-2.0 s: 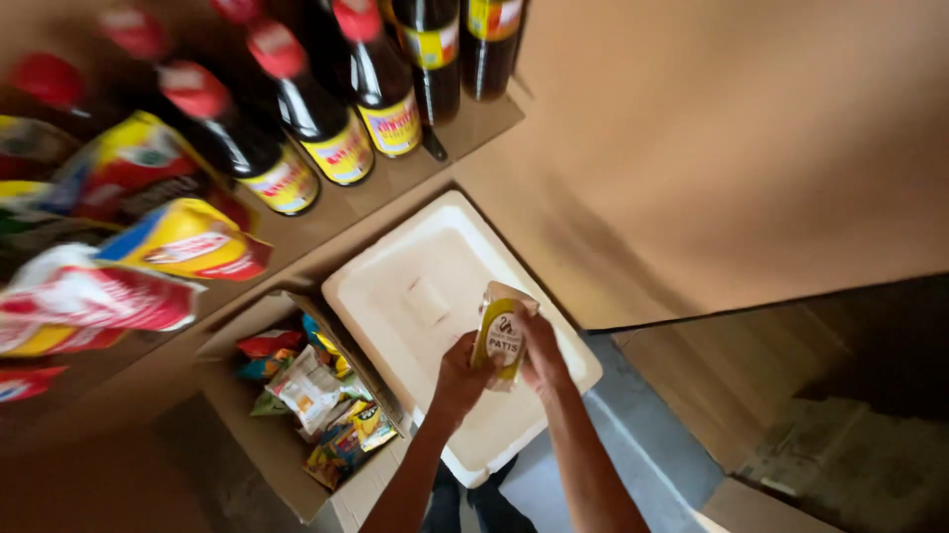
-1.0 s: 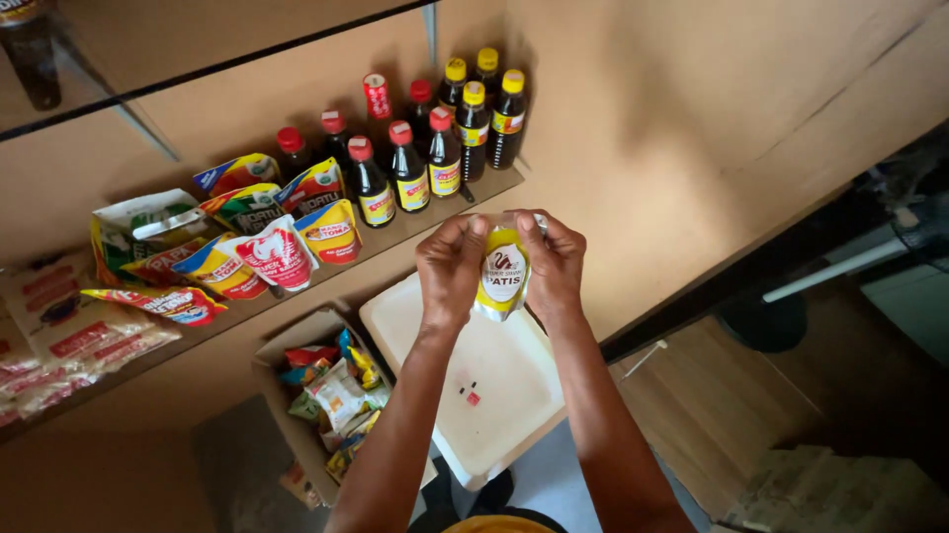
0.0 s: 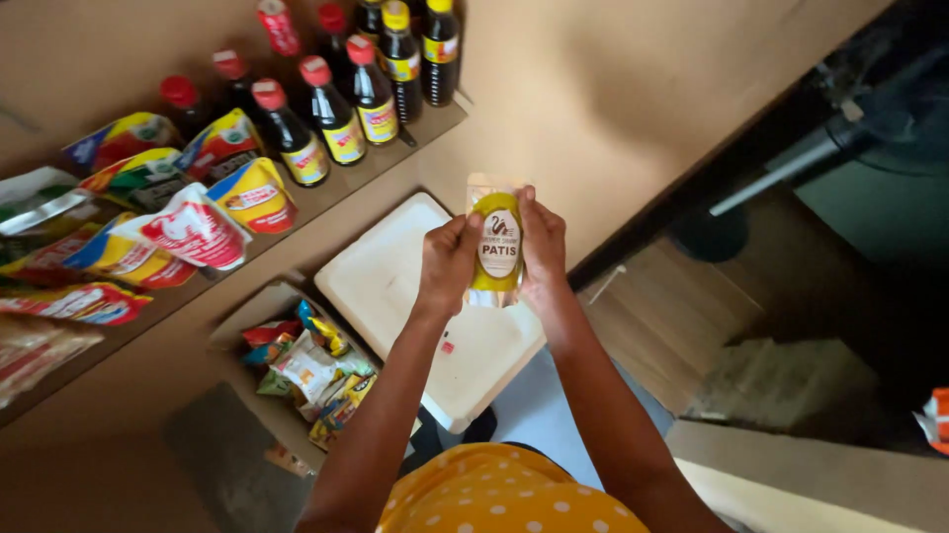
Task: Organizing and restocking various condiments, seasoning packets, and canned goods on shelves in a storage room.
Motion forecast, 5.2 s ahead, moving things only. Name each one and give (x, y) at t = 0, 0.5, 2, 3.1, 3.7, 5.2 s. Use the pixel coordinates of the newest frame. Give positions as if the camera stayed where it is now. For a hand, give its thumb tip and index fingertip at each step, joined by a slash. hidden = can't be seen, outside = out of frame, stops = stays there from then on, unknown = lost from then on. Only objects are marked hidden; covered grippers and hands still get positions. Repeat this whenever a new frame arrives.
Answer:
yellow patis fish sauce pouch: (497, 243) (506, 250) (523, 230) (506, 236) (501, 222) (497, 222)
left hand: (479, 218)/(494, 233) (488, 227)/(504, 236) (515, 269)/(514, 230) (515, 275)/(493, 216) (517, 254)/(509, 244) (512, 257)/(504, 238)
right hand: (529, 192)/(505, 207) (527, 244)/(513, 241) (539, 275)/(544, 242) (516, 276)/(522, 240) (521, 276)/(536, 240) (526, 268)/(540, 240)

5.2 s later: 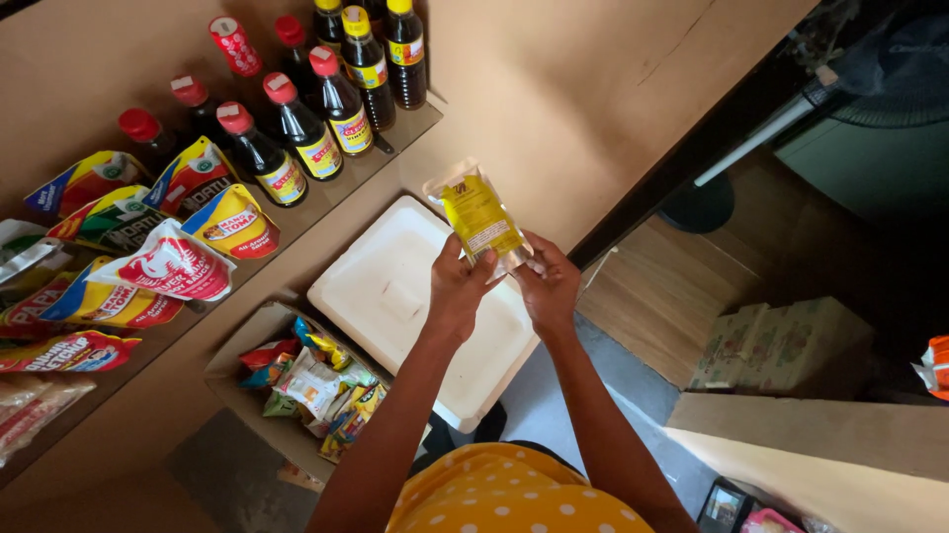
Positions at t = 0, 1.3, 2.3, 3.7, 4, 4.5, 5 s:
yellow patis fish sauce pouch: (477, 218) (501, 227) (485, 281) (494, 263) (495, 271) (492, 265) (479, 235)
left hand: (494, 252)/(485, 234) (505, 292)/(496, 240) (487, 214)/(483, 212) (466, 245)/(477, 249) (481, 238)/(486, 229) (457, 224)/(468, 233) (467, 265)/(450, 228)
right hand: (510, 262)/(522, 233) (493, 245)/(508, 212) (497, 257)/(478, 264) (537, 227)/(518, 232) (519, 228)/(502, 226) (512, 260)/(495, 260) (487, 260)/(489, 237)

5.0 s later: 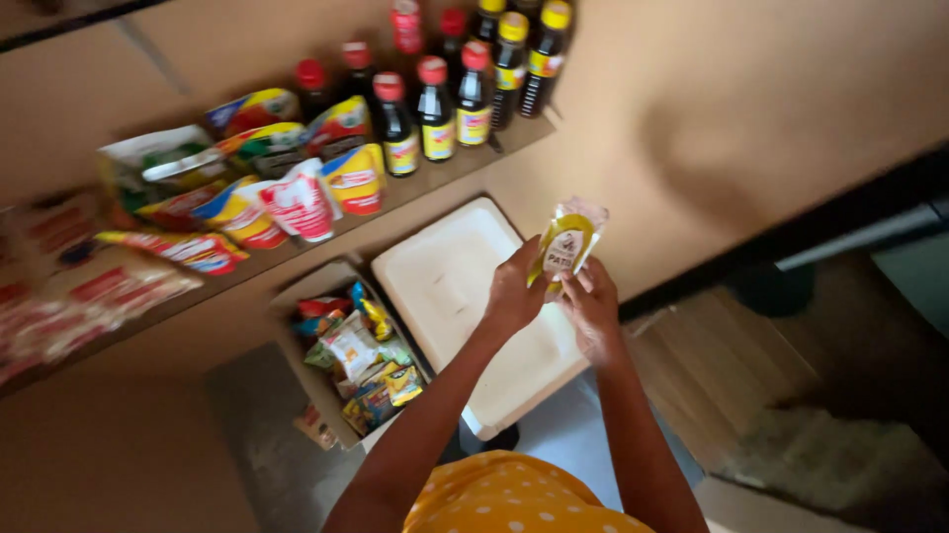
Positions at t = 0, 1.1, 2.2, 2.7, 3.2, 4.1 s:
yellow patis fish sauce pouch: (565, 249) (286, 220) (268, 208) (275, 209) (278, 213) (241, 260)
left hand: (548, 273)/(542, 235) (230, 265)/(205, 250) (237, 253)/(187, 249) (239, 254)/(194, 250) (244, 259)/(199, 251) (365, 270)/(332, 258)
right hand: (565, 274)/(571, 253) (276, 246)/(277, 239) (266, 258)/(259, 234) (272, 265)/(263, 238) (278, 268)/(275, 234) (376, 280)/(382, 248)

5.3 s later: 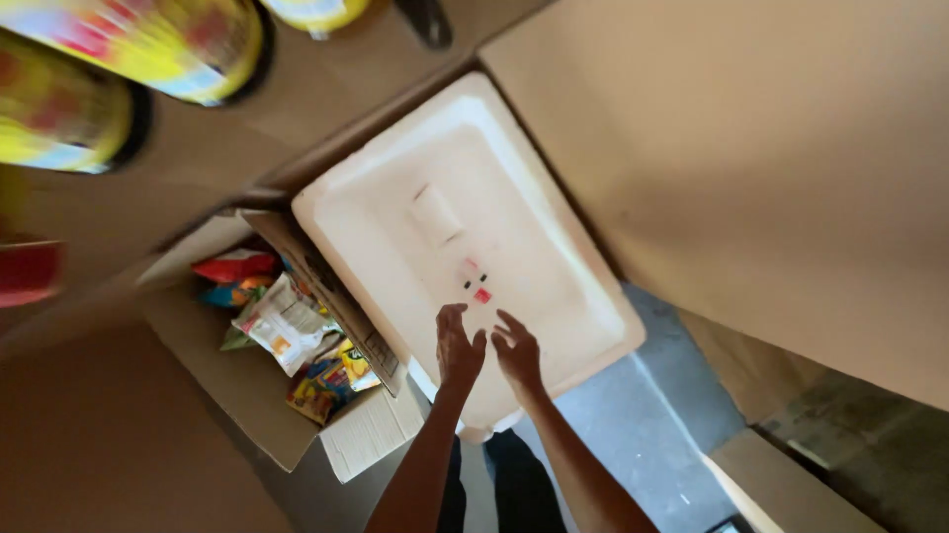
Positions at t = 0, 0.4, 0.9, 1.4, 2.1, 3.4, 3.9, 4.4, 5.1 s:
white sugar packet with red print: (437, 215) (437, 215) (437, 215) (452, 247) (365, 515) outside outside outside outside
left hand: (483, 335)/(466, 308) (450, 289)/(439, 281) (452, 204)/(433, 206) (461, 235)/(455, 230) (435, 365)/(439, 335) (435, 423)/(429, 355) (425, 436)/(408, 364) (403, 421)/(404, 397) (413, 441)/(404, 415)
right hand: (493, 337)/(499, 312) (512, 297)/(518, 286) (498, 220)/(505, 205) (469, 238)/(472, 230) (444, 365)/(440, 322) (466, 330)/(461, 293) (485, 269)/(464, 275) (477, 303)/(445, 301) (446, 292)/(452, 322)

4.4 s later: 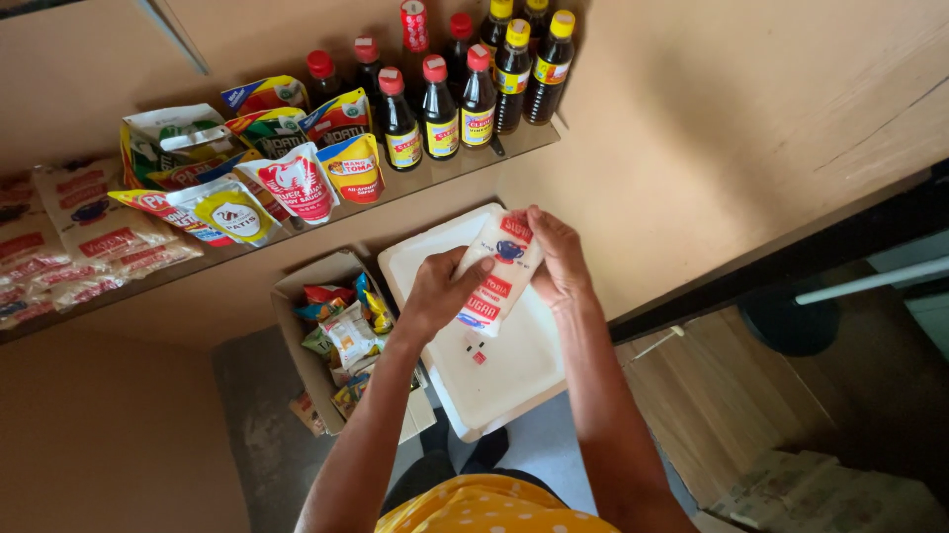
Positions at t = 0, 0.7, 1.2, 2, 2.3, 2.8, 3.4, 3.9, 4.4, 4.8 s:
white sugar packet with red print: (500, 271) (500, 283) (505, 248) (474, 240) (413, 238) (128, 282) outside (34, 225) outside outside
left hand: (492, 263)/(486, 273) (496, 275)/(486, 280) (499, 249)/(491, 234) (462, 230)/(455, 213) (414, 253)/(348, 210) (134, 303)/(71, 259) outside outside (7, 286)/outside (41, 276)/outside
right hand: (539, 207)/(519, 213) (521, 207)/(520, 234) (523, 232)/(506, 224) (505, 240)/(490, 233) (443, 232)/(438, 232) (179, 305)/(159, 247) (24, 294)/outside (77, 240)/(57, 194) (31, 256)/(0, 235) (72, 227)/(55, 211)

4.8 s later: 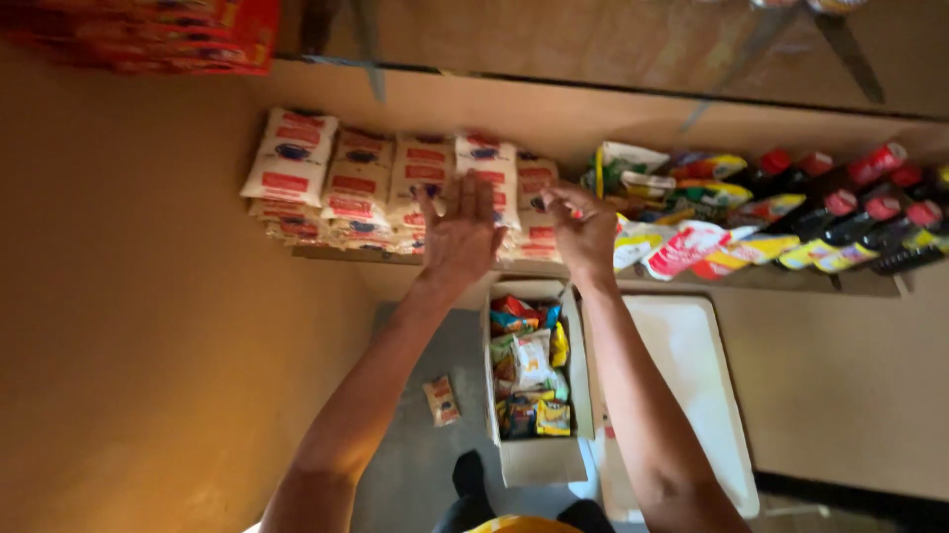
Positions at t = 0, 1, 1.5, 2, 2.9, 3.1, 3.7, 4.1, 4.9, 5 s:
small clear bottle with black cap and red label: (633, 409) (633, 409) (633, 409) (633, 409) (633, 409) (687, 386) (705, 409) (817, 386) outside outside
left hand: (498, 228)/(486, 183) (777, 361)/(807, 323) (789, 427)/(806, 399) (728, 421)/(734, 398) (661, 390)/(652, 383) (657, 393)/(649, 387) (676, 413)/(690, 387) (781, 401)/(776, 375) outside outside
right hand: (544, 203)/(543, 186) (756, 355)/(784, 326) (776, 417)/(775, 402) (730, 421)/(735, 402) (663, 405)/(689, 399) (671, 401)/(680, 399) (693, 416)/(693, 418) (791, 390)/(786, 378) outside outside

